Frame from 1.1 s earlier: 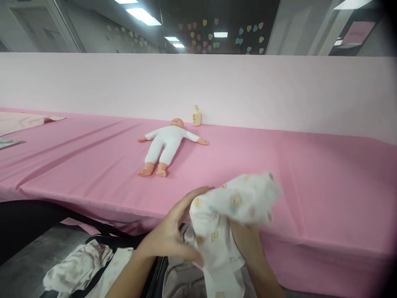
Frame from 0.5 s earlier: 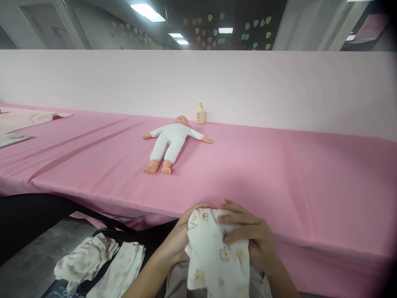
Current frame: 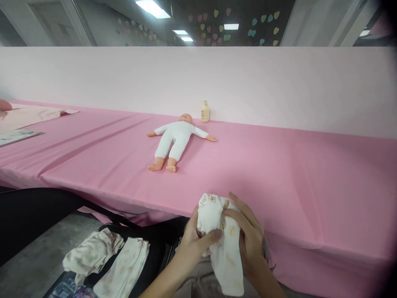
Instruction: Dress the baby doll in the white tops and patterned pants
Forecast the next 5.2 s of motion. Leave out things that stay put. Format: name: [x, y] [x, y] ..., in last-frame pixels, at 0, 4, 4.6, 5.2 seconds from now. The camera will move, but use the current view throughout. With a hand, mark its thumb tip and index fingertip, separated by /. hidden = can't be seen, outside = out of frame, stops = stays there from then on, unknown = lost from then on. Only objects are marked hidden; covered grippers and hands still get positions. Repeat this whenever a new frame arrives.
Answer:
white baby top with green print: [92, 251] [286, 177] [288, 175] [292, 165]
cream bear-print baby garment: [220, 236] hidden [160, 241] [160, 241]
right hand: [233, 222]/[223, 213] [301, 173]/[289, 175] [307, 173]/[306, 170] [292, 136]/[279, 131]

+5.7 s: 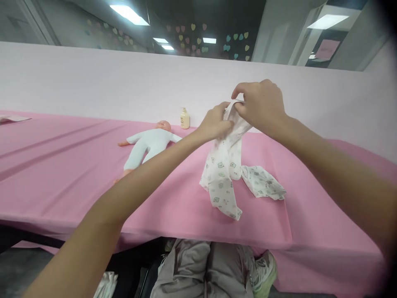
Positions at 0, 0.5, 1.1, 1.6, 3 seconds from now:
white baby top with green print: [225, 157] [216, 129] [209, 140] [214, 132] [202, 165]
left hand: [234, 119]/[236, 110] [163, 91]/[169, 87] [137, 99]/[135, 95] [125, 81]/[127, 87] [183, 147]/[177, 147]
right hand: [235, 97]/[237, 98] [263, 80]/[270, 84] [281, 77]/[279, 76] [311, 70]/[303, 73] [225, 146]/[226, 147]

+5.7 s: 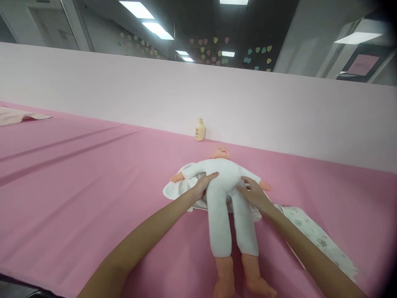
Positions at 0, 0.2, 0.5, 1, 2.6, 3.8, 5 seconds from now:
baby doll: [225, 179] [223, 180] [226, 180] [225, 182] [227, 182] [223, 184] [214, 190]
white baby top with green print: [192, 192] [192, 192] [192, 192] [192, 192] [193, 189] [190, 181] [192, 176]
right hand: [238, 186]/[241, 178] [228, 174]/[227, 166] [198, 176]/[194, 170] [202, 165]/[199, 159] unknown

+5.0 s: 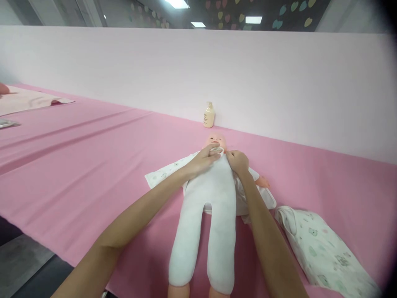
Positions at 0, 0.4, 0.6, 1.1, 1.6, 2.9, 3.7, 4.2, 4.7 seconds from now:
white baby top with green print: [189, 166] [189, 166] [183, 170] [195, 163] [201, 188] [198, 181] [195, 167] [199, 167] [200, 168]
left hand: [221, 154]/[222, 144] [225, 176]/[232, 154] [216, 173]/[214, 147] [232, 187]/[246, 179] [221, 169]/[222, 157] [198, 154]/[198, 161] [225, 168]/[231, 160] [255, 174]/[251, 166] [251, 164]/[258, 146]

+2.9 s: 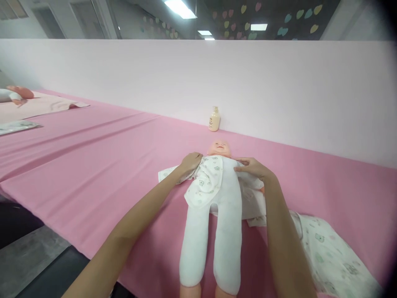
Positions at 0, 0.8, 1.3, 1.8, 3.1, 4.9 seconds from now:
white baby top with green print: [203, 182] [201, 169] [205, 169] [205, 170] [208, 167] [215, 184]
left hand: [204, 156]/[204, 163] [230, 170]/[236, 163] [259, 176]/[255, 169] [256, 167]/[262, 150] [253, 174]/[259, 162] unknown
right hand: [234, 169]/[232, 161] [241, 172]/[250, 168] [268, 154]/[259, 148] [241, 174]/[239, 170] [269, 157]/[262, 148] [236, 171]/[236, 167]

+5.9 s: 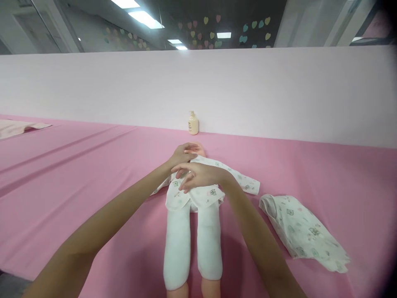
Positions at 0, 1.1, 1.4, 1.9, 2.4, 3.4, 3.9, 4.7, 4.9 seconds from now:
baby doll: [195, 189] [195, 189] [195, 189] [195, 189] [203, 169] [205, 176] stops
white baby top with green print: [195, 189] [203, 167] [208, 169] [180, 163] [237, 183] stops
green-patterned baby pants: [303, 230] [303, 230] [303, 230] [303, 230] [303, 230] [292, 227] hidden hidden hidden
right hand: [186, 191]/[175, 178] [194, 164]/[198, 165] [208, 152]/[210, 156] [232, 150]/[231, 146] [211, 165]/[218, 161] [297, 229]/[307, 220] outside/[279, 246] unknown

